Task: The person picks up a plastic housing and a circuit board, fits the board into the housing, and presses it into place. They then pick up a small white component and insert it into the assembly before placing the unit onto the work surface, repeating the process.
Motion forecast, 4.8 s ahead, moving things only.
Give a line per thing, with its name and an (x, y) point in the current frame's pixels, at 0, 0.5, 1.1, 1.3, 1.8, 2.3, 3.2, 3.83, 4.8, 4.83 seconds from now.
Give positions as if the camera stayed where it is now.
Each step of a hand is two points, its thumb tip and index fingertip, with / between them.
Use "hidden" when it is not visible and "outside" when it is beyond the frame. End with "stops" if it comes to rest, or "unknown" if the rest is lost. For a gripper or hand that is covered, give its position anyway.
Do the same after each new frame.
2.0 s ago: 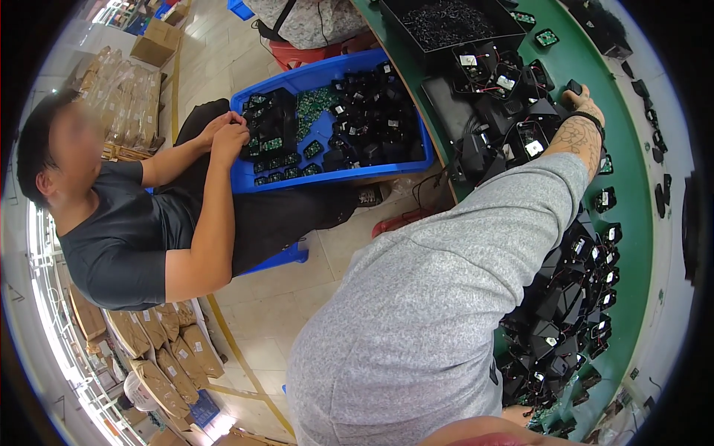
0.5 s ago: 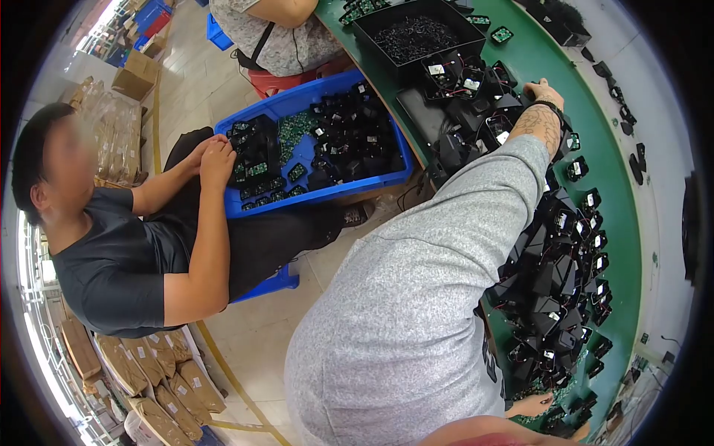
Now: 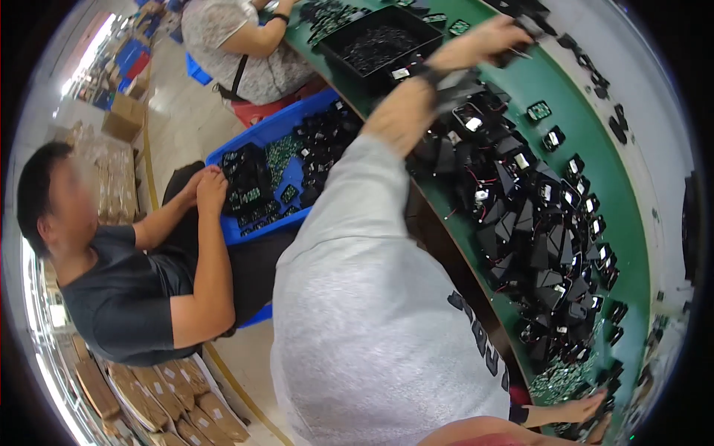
black plastic housing unit: (513, 45) (299, 164) hidden hidden hidden hidden hidden hidden hidden hidden
black plastic housing: (553, 138) (553, 138) (553, 138) (553, 138) hidden hidden (577, 270) (560, 281) (528, 267) (528, 265)
left hand: (515, 39)/(517, 40) (227, 177)/(232, 172) (299, 115)/(285, 105) (457, 68)/(458, 63) (536, 123)/(532, 113) (556, 129)/(551, 121) (560, 283)/(556, 276) (555, 274)/(558, 275) (544, 278)/(557, 251) (545, 276)/(556, 250)
right hand: (603, 394)/(608, 385) outside/(587, 438) unknown

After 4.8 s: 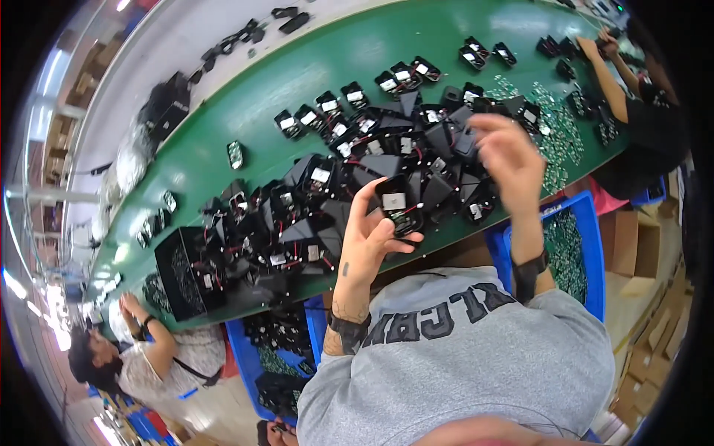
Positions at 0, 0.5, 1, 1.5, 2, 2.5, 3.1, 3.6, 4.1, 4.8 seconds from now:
black plastic housing: (398, 206) (374, 206) (381, 204) (376, 190) (385, 192) (385, 189) (388, 192) (394, 193) (401, 195) (404, 197)
green circuit board: hidden hidden hidden hidden (422, 183) (432, 191) (431, 184) (426, 180) (419, 191) (411, 196)
left hand: (394, 220)/(382, 180) (378, 210)/(367, 179) (383, 212)/(367, 179) (390, 207)/(357, 173) (399, 207)/(363, 170) (402, 207)/(363, 170) (409, 212)/(367, 171) (413, 218)/(373, 174) (420, 219)/(380, 176) (403, 206)/(386, 171)
right hand: (490, 148)/(488, 142) (546, 131)/(550, 124) (541, 108)/(549, 108) (513, 152)/(519, 115) (440, 216)/(431, 162) (446, 219)/(437, 170) (442, 213)/(431, 165) (438, 207)/(426, 162) (420, 204)/(415, 160) (440, 213)/(431, 186)

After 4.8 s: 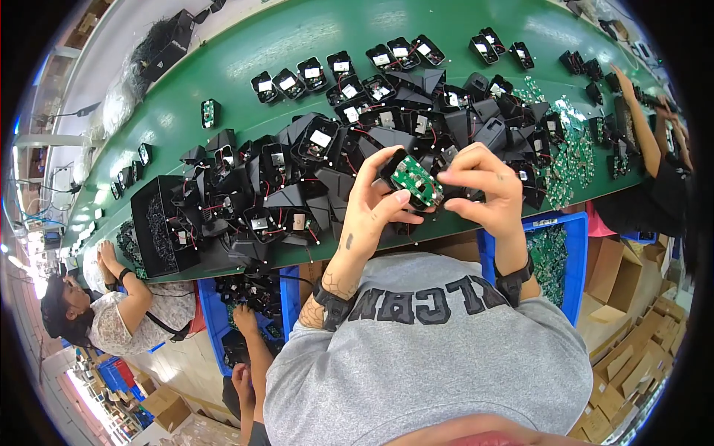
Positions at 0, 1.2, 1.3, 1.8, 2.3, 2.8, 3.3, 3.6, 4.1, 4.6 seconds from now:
black plastic housing: (406, 180) (392, 185) (389, 188) (372, 188) (380, 180) (383, 197) (389, 200) (390, 204) (405, 210) (385, 198)
green circuit board: (416, 182) (420, 181) (419, 180) (407, 170) (413, 172) (402, 186) (405, 188) (407, 191) (417, 178) (397, 186)
left hand: (405, 192)/(392, 148) (418, 199)/(388, 156) (415, 197)/(387, 157) (399, 185)/(364, 162) (413, 192)/(376, 149) (408, 202)/(396, 170) (403, 206)/(400, 174) (399, 207)/(404, 176) (397, 210)/(413, 184) (403, 196)/(397, 167)
right hand: (445, 208)/(441, 178) (432, 190)/(435, 185) (432, 191)/(435, 186) (428, 193)/(426, 180) (428, 181)/(425, 177) (429, 192)/(427, 188) (426, 197)/(427, 187) (423, 201)/(428, 191) (425, 203)/(430, 193) (418, 190)/(419, 178)

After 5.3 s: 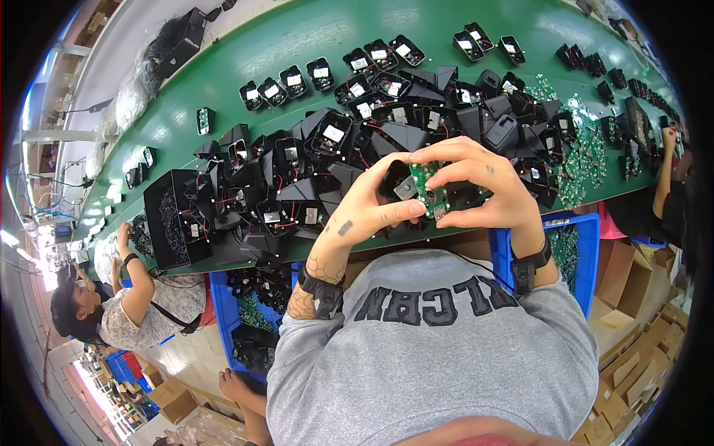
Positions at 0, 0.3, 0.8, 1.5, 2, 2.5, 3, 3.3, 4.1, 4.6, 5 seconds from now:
green circuit board: (428, 190) (431, 182) (429, 192) (433, 186) (415, 197) (419, 198) (418, 194) (416, 193) (414, 198) (407, 200) (408, 193)
left hand: (426, 209)/(417, 161) (415, 201)/(398, 148) (403, 179)/(388, 147) (424, 208)/(426, 192) (415, 192)/(409, 158) (407, 198)/(408, 146) (417, 200)/(402, 141) (414, 201)/(401, 146) (411, 209)/(395, 148) (403, 205)/(394, 151) (405, 205)/(392, 153)
right hand: (443, 224)/(433, 188) (443, 213)/(440, 182) (435, 225)/(450, 192) (437, 221)/(456, 190) (427, 224)/(435, 202) (437, 226)/(422, 194) (441, 217)/(428, 192) (444, 217)/(429, 182) (435, 213)/(419, 163) (429, 223)/(402, 173) (420, 203)/(410, 155)

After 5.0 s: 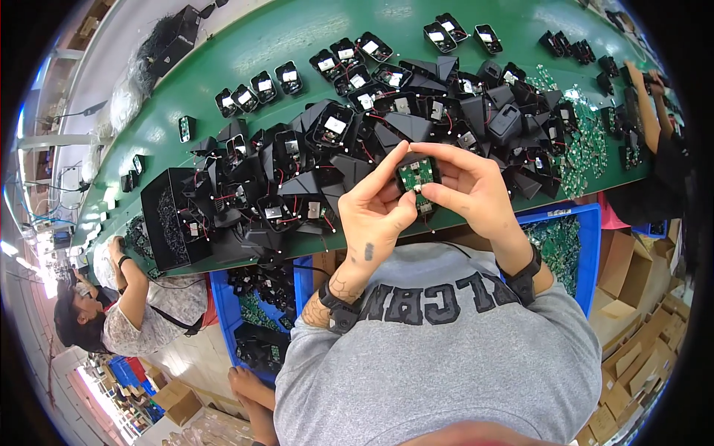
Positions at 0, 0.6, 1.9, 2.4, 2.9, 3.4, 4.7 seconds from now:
black plastic housing: (417, 182) (386, 169) hidden (189, 133) stops
green circuit board: (417, 182) (388, 169) hidden (188, 132) stops
black plastic housing: (226, 103) (226, 103) (226, 103) (194, 104) (349, 150) (402, 143) (408, 150)
left hand: (411, 195)/(397, 142) (369, 175)/(381, 131) (222, 102)/(213, 101) (195, 102)/(193, 95) (315, 153)/(336, 122) (367, 144)/(387, 124) (424, 182)/(375, 124)
right hand: (426, 193)/(414, 144) (591, 117)/(594, 108) (588, 123)/(589, 124) (579, 124)/(577, 119) (554, 93)/(534, 63) (565, 104)/(552, 78) (470, 145)/(440, 134)

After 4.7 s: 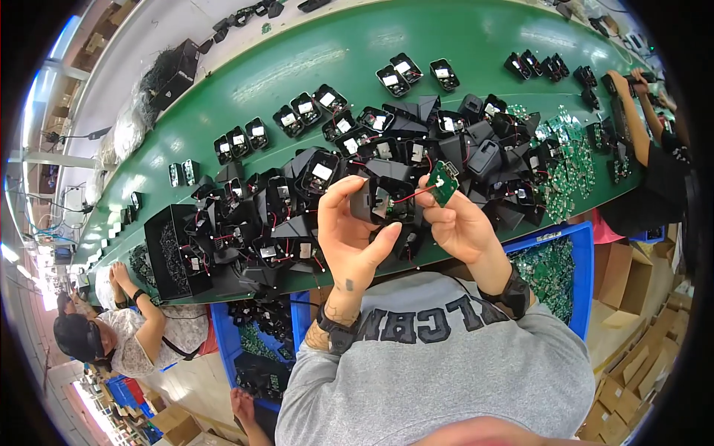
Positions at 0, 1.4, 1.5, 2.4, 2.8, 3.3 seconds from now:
black plastic housing: (382, 201) (407, 218) (406, 219) (405, 213) (406, 205) (388, 193)
green circuit board: (443, 183) (409, 223) (408, 223) (406, 215) (407, 210) (404, 203)
left hand: (399, 228)/(353, 176) (392, 217)/(396, 182) (393, 217)/(397, 182) (398, 219)/(388, 173) (403, 218)/(389, 172) (399, 218)/(380, 175)
right hand: (447, 187)/(418, 178) (422, 248)/(394, 195) (422, 248)/(394, 195) (428, 231)/(417, 220) (426, 220)/(423, 220) (420, 224)/(419, 218)

